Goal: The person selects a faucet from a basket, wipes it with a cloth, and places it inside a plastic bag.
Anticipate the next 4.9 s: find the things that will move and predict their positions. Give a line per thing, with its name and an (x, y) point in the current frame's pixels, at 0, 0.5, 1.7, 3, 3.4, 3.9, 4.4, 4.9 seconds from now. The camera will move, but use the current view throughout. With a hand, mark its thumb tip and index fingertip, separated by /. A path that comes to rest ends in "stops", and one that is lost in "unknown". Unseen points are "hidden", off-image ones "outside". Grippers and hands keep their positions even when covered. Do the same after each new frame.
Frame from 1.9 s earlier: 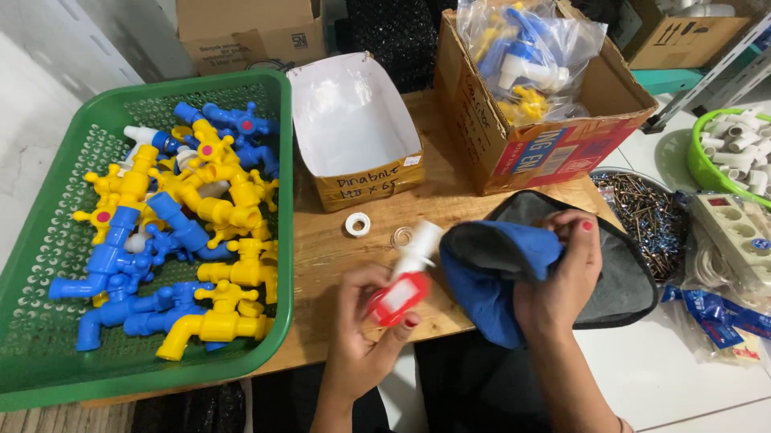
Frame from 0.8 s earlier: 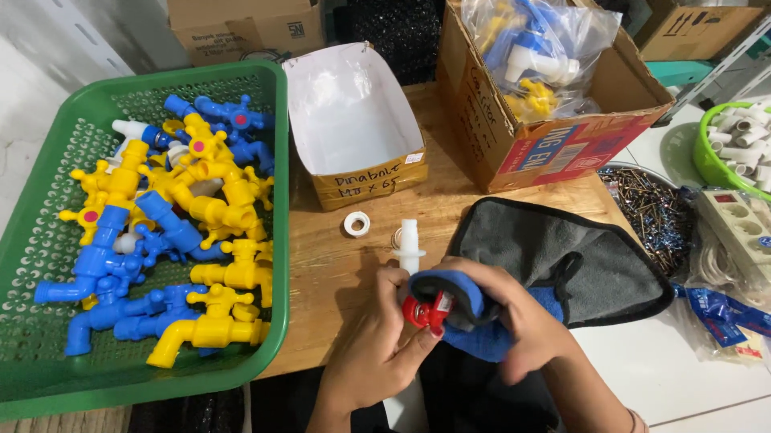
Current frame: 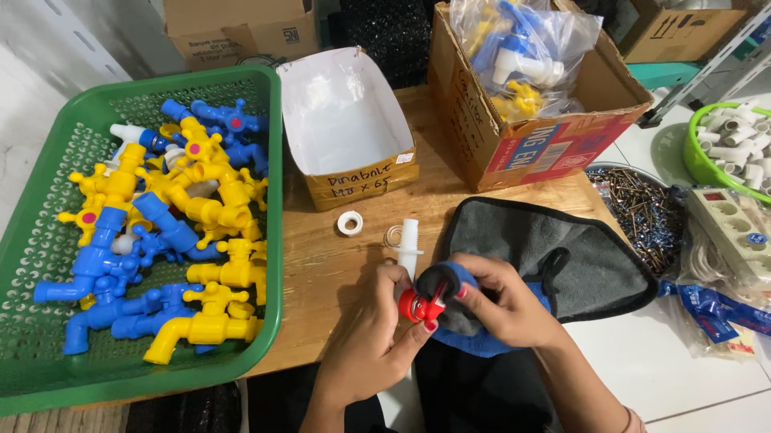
white faucet with red handle: (413, 284) (417, 286) (387, 287) (379, 285) (388, 284) (393, 270) (400, 306) (394, 298)
left hand: (429, 323)/(410, 291) (435, 325)/(415, 290) (409, 308)/(384, 276) (403, 305)/(387, 269) (400, 308)/(361, 234) (413, 305)/(423, 258) (403, 303)/(426, 258) (396, 296)/(373, 228)
right hand: (456, 289)/(449, 297) (456, 285)/(454, 305) (436, 307)/(426, 260) (419, 302)/(416, 248) (435, 323)/(427, 271) (423, 296)/(435, 283) (434, 351)/(429, 299) (444, 320)/(428, 284)

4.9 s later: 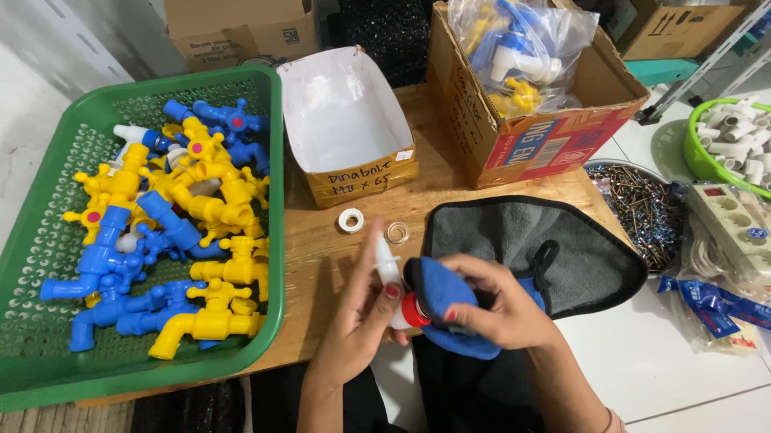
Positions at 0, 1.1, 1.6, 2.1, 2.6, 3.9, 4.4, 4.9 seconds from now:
white faucet with red handle: (396, 291) (364, 265) (384, 270) (404, 274) (413, 268) (394, 291) (375, 301) (406, 324)
blue and gray cloth: (524, 267) (532, 267) (529, 266) (523, 262) (524, 260) (526, 260) (548, 253) (544, 257)
left hand: (398, 288)/(375, 223) (364, 275)/(336, 244) (389, 289)/(359, 277) (431, 316)/(403, 280) (435, 303)/(418, 275) (412, 323)/(408, 287) (400, 309)/(414, 291) (412, 317)/(438, 293)
right hand: (445, 313)/(430, 278) (477, 242)/(467, 242) (482, 260)/(459, 234) (440, 264)/(432, 238) (448, 268)/(439, 248) (436, 298)/(433, 292) (464, 240)/(436, 181) (412, 246)/(385, 214)

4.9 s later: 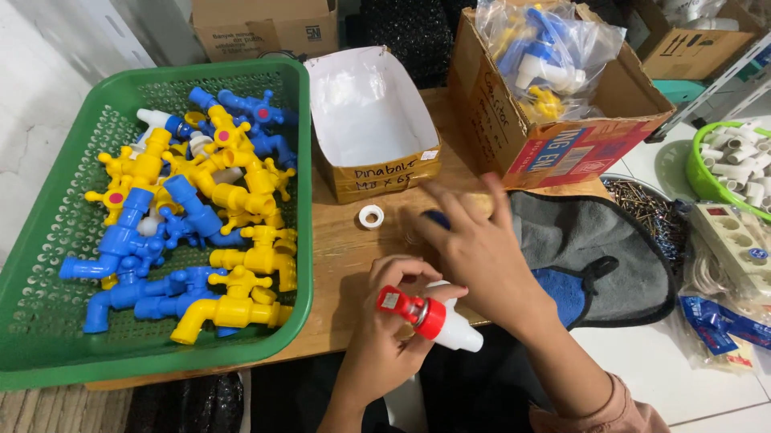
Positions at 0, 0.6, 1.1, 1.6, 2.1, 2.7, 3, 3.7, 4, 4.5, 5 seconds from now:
white faucet with red handle: (434, 319) (453, 307) (414, 319) (407, 308) (399, 287) (405, 287) (407, 286) (410, 289) (412, 291) (405, 287) (412, 293)
blue and gray cloth: (569, 261) (569, 261) (569, 261) (585, 259) (576, 248) stops
clear ring washer: (419, 227) (419, 227) (430, 234) (444, 243) (461, 253) (459, 271) (454, 270) (454, 275) (454, 277) (445, 272) (456, 281)
left hand: (441, 312)/(466, 291) (458, 335)/(449, 310) (443, 336)/(396, 273) (429, 323)/(408, 306) (404, 284)/(393, 300) (415, 284)/(398, 298) (418, 287)/(404, 297) (421, 288)/(403, 302) (424, 290)/(402, 302) (415, 285)/(400, 296) (425, 291)/(405, 305)
right hand: (434, 245)/(408, 212) (430, 249)/(425, 212) (422, 238)/(426, 223) (453, 229)/(458, 210) (467, 271)/(450, 242) (453, 293)/(438, 262) (471, 291)/(431, 232) (454, 289)/(434, 267) (456, 291)/(434, 273) (459, 298)/(434, 233) (454, 292)/(450, 290)

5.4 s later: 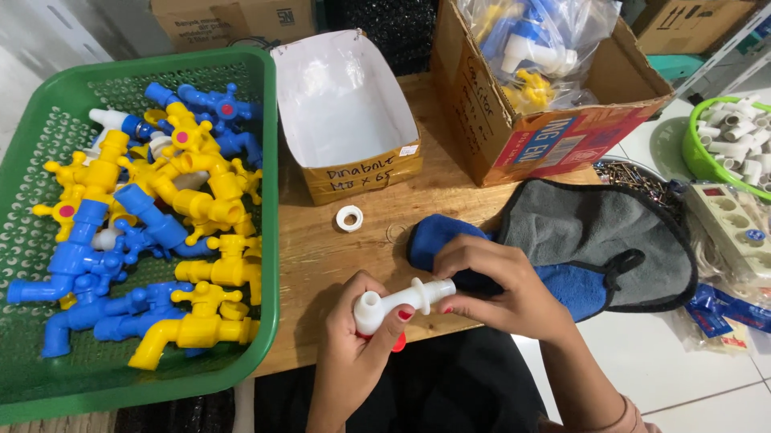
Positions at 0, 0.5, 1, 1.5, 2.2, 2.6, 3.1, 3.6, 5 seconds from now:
clear ring washer: (437, 291) (433, 291) (431, 291) (434, 292) (433, 295) (431, 292) (434, 297) (420, 298) (394, 289)
left hand: (408, 304)/(385, 318) (401, 299)/(381, 315) (406, 298)/(381, 315) (413, 299)/(388, 313) (407, 303)/(385, 314) (409, 299)/(385, 315) (409, 302)/(393, 291) (410, 333)/(386, 314) (409, 322)/(396, 287)
right hand: (439, 311)/(443, 284) (441, 306)/(434, 284) (438, 306)/(430, 282) (435, 313)/(433, 286) (439, 311)/(433, 288) (436, 309)/(436, 291) (443, 313)/(437, 286) (450, 309)/(453, 260) (440, 343)/(404, 296)

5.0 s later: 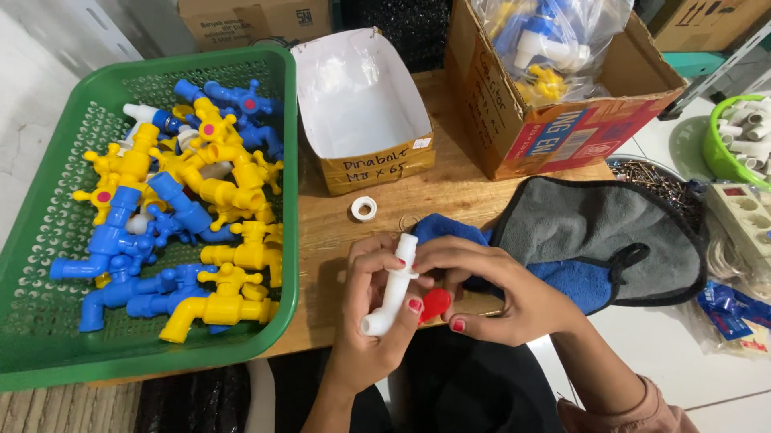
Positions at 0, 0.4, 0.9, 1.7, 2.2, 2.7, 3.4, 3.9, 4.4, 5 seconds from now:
white faucet with red handle: (395, 292) (384, 286) (374, 303) (375, 289) (381, 293) (388, 288) (383, 288) (380, 293) (379, 300) (380, 307)
clear ring washer: (404, 268) (393, 262) (384, 280) (384, 266) (393, 274) (401, 268) (392, 267) (400, 275) (399, 286) (401, 293)
clear ring washer: (410, 224) (410, 224) (410, 224) (407, 239) (399, 242) (406, 261) (394, 260) (405, 271) (404, 282) (406, 289)
left hand: (417, 299)/(405, 266) (399, 286)/(390, 262) (387, 304)/(382, 280) (387, 284)/(377, 255) (393, 289)/(386, 269) (404, 285)/(397, 246) (392, 281)/(385, 243) (397, 287)/(389, 263) (395, 293)/(398, 267) (399, 297)/(408, 275)
right hand: (446, 318)/(412, 275) (446, 263)/(427, 230) (415, 245)/(388, 221) (409, 250)/(407, 239) (413, 254)/(415, 253) (430, 272)/(421, 268) (421, 275)/(399, 254) (427, 271)/(410, 246) (428, 281)/(414, 263) (425, 289)/(410, 274)

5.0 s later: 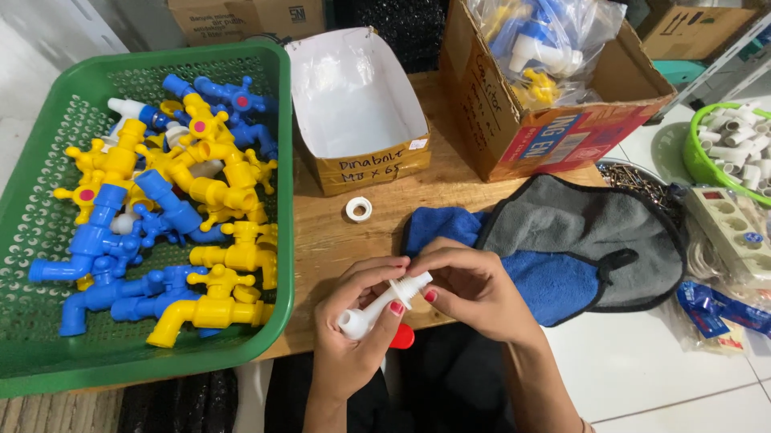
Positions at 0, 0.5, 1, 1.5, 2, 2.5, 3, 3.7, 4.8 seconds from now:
left hand: (399, 298)/(407, 275) (398, 297)/(406, 275) (400, 285)/(403, 253) (400, 291)/(405, 263) (397, 289)/(400, 258) (399, 295)/(395, 270) (406, 304)/(408, 274) (401, 305)/(395, 273) (407, 306)/(404, 267)
right hand: (423, 289)/(408, 274) (421, 290)/(404, 281) (423, 277)/(405, 268) (420, 283)/(418, 274) (417, 282)/(418, 273) (427, 283)/(410, 265) (425, 294)/(414, 249) (422, 302)/(407, 267) (424, 300)/(410, 250)

